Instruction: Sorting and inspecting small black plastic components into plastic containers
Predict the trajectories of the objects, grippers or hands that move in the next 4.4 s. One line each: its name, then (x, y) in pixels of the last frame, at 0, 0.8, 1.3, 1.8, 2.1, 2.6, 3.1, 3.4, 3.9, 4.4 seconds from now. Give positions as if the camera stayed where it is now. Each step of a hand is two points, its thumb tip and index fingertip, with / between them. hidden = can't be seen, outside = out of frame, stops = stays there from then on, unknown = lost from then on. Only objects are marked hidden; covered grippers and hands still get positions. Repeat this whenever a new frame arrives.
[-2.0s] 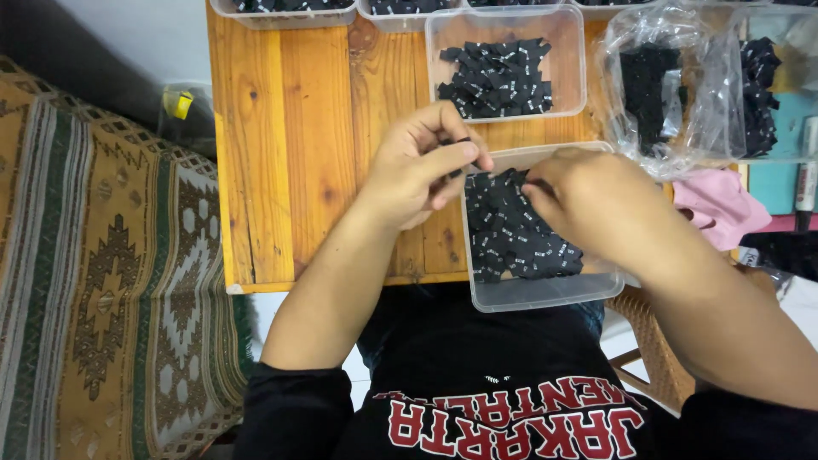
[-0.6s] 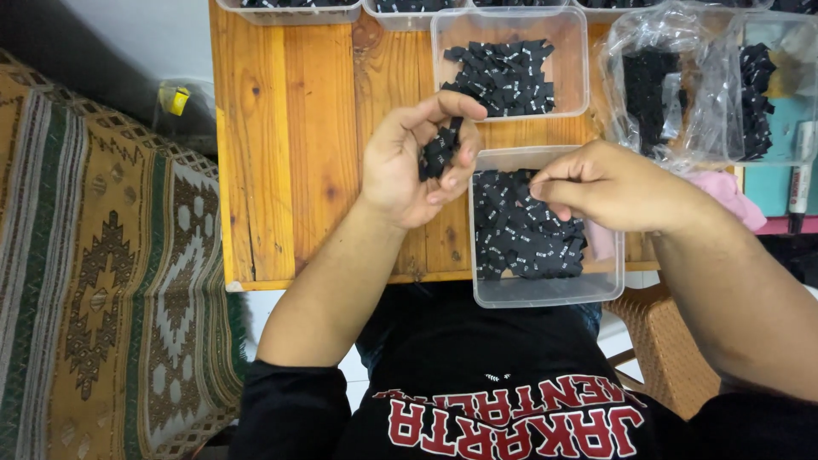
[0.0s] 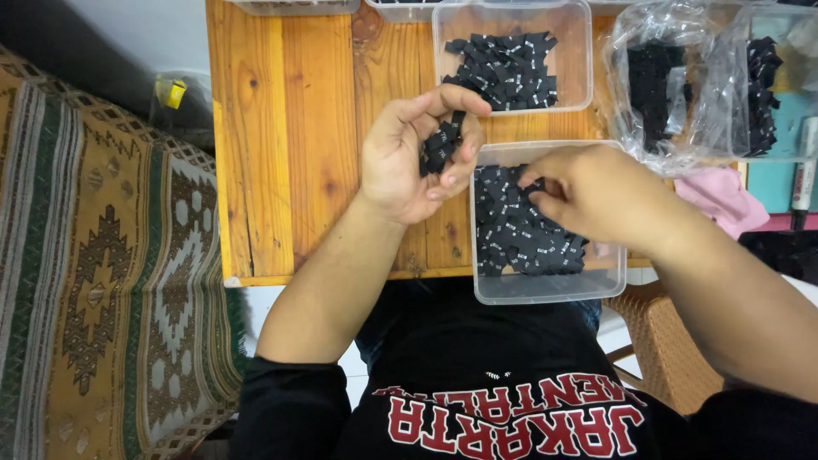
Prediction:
bunch of small black labels: (440, 144) (441, 146) (443, 147) (445, 148) (447, 145) (466, 142) (439, 153) (438, 149) (466, 165) (452, 85)
left hand: (431, 95)/(482, 114) (434, 97)/(484, 120) (437, 102)/(486, 123) (442, 102)/(486, 129) (454, 105)/(490, 126) (494, 146)/(488, 146) (454, 144)/(449, 123) (449, 118)/(470, 124) (477, 110)/(507, 149) (457, 23)/(482, 71)
right hand: (532, 200)/(515, 185) (544, 193)/(503, 184) (524, 198)/(512, 201) (525, 203)/(517, 206) (534, 198)/(521, 200) (513, 168)/(519, 152) (499, 218)/(506, 210) (510, 210)/(501, 210) (474, 165)/(476, 170) (674, 186)/(669, 187)

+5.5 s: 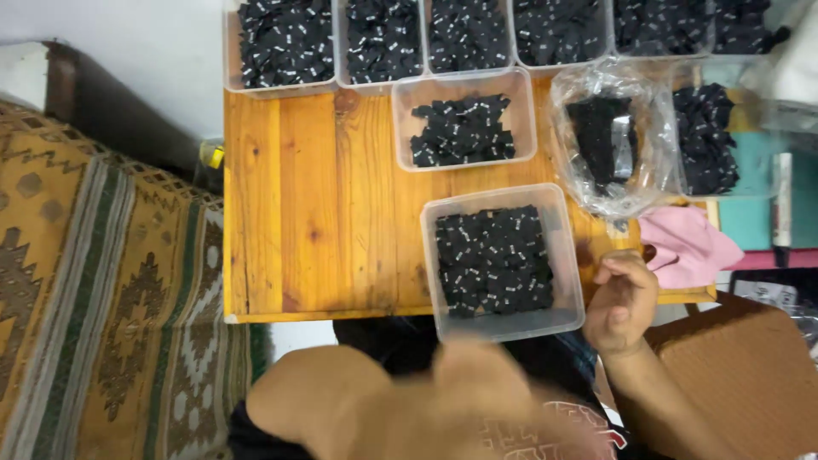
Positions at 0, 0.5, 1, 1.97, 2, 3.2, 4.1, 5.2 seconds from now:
square clear plastic tub of black labels: (501, 263) (501, 263) (501, 263) (501, 263) (501, 263) (503, 254) (488, 249) (488, 249)
right hand: (622, 313)/(609, 265) (613, 307)/(605, 260) (613, 312)/(610, 264) (611, 307)/(615, 265) (609, 298)/(624, 263) (486, 215)/(483, 219) (473, 236)/(476, 229) (463, 231)/(462, 219)

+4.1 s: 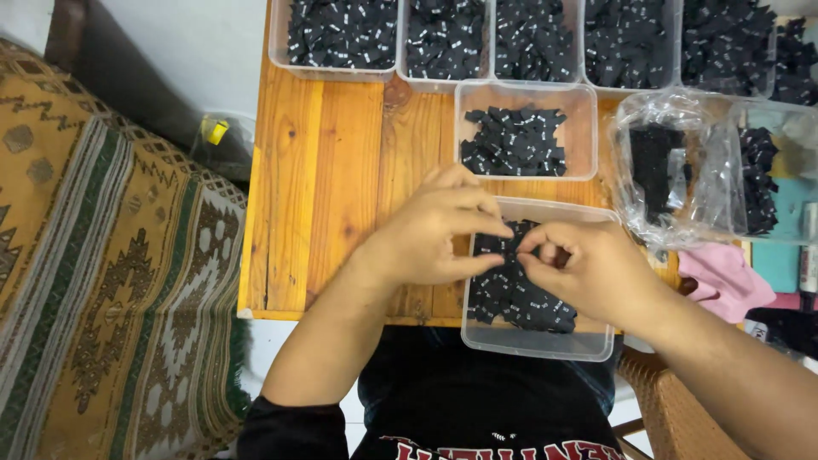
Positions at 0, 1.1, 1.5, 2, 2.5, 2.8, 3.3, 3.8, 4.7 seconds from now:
bunch of small black labels: hidden (484, 225) (440, 215) (462, 230) (476, 255) (466, 258) (421, 237) (422, 239) (426, 244)
left hand: (506, 253)/(507, 236) (482, 224)/(473, 238) (454, 218)/(463, 228) (460, 238)/(463, 225) (464, 217)/(500, 212) (463, 215)/(488, 212) (388, 206)/(411, 212) (393, 209)/(413, 215) (407, 217)/(434, 213)
right hand: (521, 261)/(524, 254) (506, 253)/(504, 240) (495, 249)/(498, 247) (545, 255)/(541, 255) (500, 276)/(502, 278) (494, 257)/(479, 233) (513, 277)/(503, 266) (548, 249)/(537, 235) (524, 251)/(523, 246)

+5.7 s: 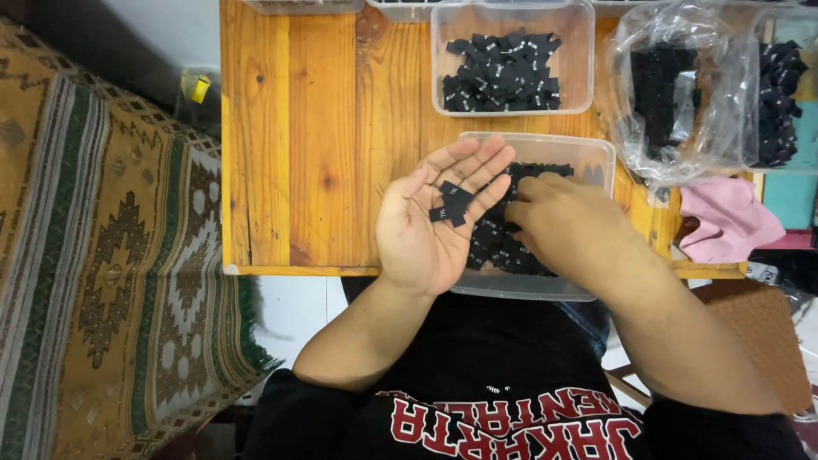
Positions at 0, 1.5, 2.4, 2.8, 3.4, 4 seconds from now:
bunch of small black labels: (451, 204) (411, 171) (424, 194) (462, 213) (411, 152) (409, 151)
left hand: (424, 168)/(476, 146) (377, 136)/(413, 127) (408, 154)/(450, 152) (455, 165)/(508, 158) (379, 114)/(421, 109) (372, 112)/(416, 100)
right hand: (517, 238)/(517, 223) (527, 263)/(490, 207) (516, 207)/(511, 193) (476, 202)/(473, 180) (531, 223)/(533, 189) (519, 228)/(504, 221)

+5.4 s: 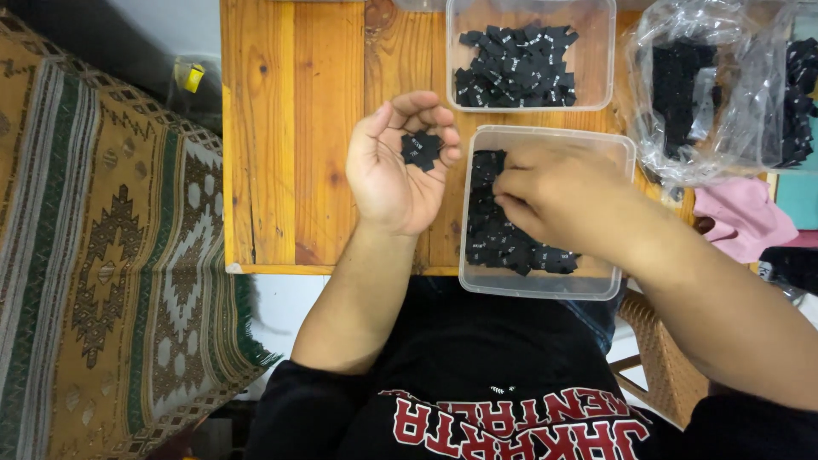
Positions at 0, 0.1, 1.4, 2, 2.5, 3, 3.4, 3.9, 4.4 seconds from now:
bunch of small black labels: (421, 149) (424, 152) (439, 163) (440, 162) (442, 168) (464, 195) (465, 192) (481, 176) (474, 172)
left hand: (384, 110)/(430, 98) (390, 109)/(439, 98) (409, 106)/(482, 112) (405, 108)/(481, 108) (420, 114)/(493, 116) (456, 135)/(524, 139) (447, 141)/(514, 123) (492, 145)/(511, 114) (473, 138)/(507, 113)
right hand: (500, 200)/(510, 198) (505, 197)/(512, 197) (507, 223)/(496, 216) (492, 225)/(498, 224) (523, 192)/(508, 183) (499, 171)/(480, 160) (574, 193)/(555, 178) (510, 226)/(512, 228) (508, 219)/(521, 223)

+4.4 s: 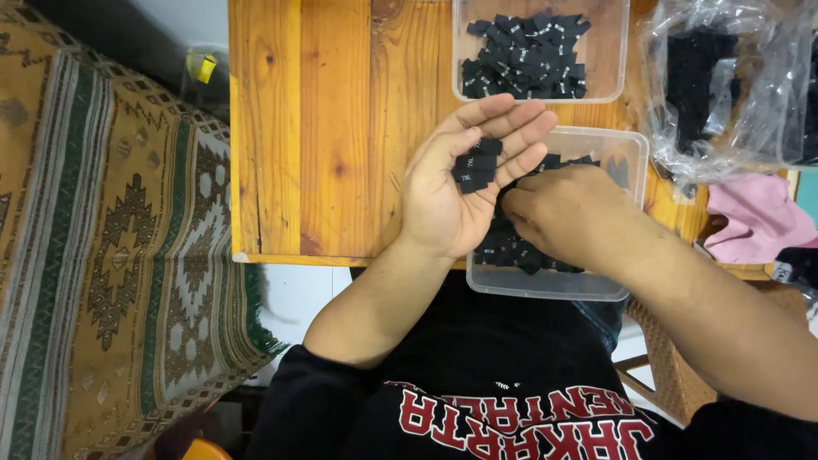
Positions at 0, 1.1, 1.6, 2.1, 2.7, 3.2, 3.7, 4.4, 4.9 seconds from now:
bunch of small black labels: (476, 166) (473, 183) (475, 193) (483, 196) (478, 190) (466, 165) (469, 178) (490, 197) (467, 185)
left hand: (475, 131)/(510, 105) (475, 152)/(513, 141) (477, 160)/(516, 152) (486, 158)/(532, 146) (471, 144)/(529, 137) (447, 121)/(508, 106) (449, 130)/(518, 122) (473, 150)/(540, 141) (440, 141)/(504, 124)
right hand: (513, 214)/(526, 218) (551, 224)/(548, 221) (571, 222)/(558, 209) (572, 213)/(567, 192) (577, 161)/(576, 161) (513, 207)/(522, 215) (536, 218)/(530, 213) unknown

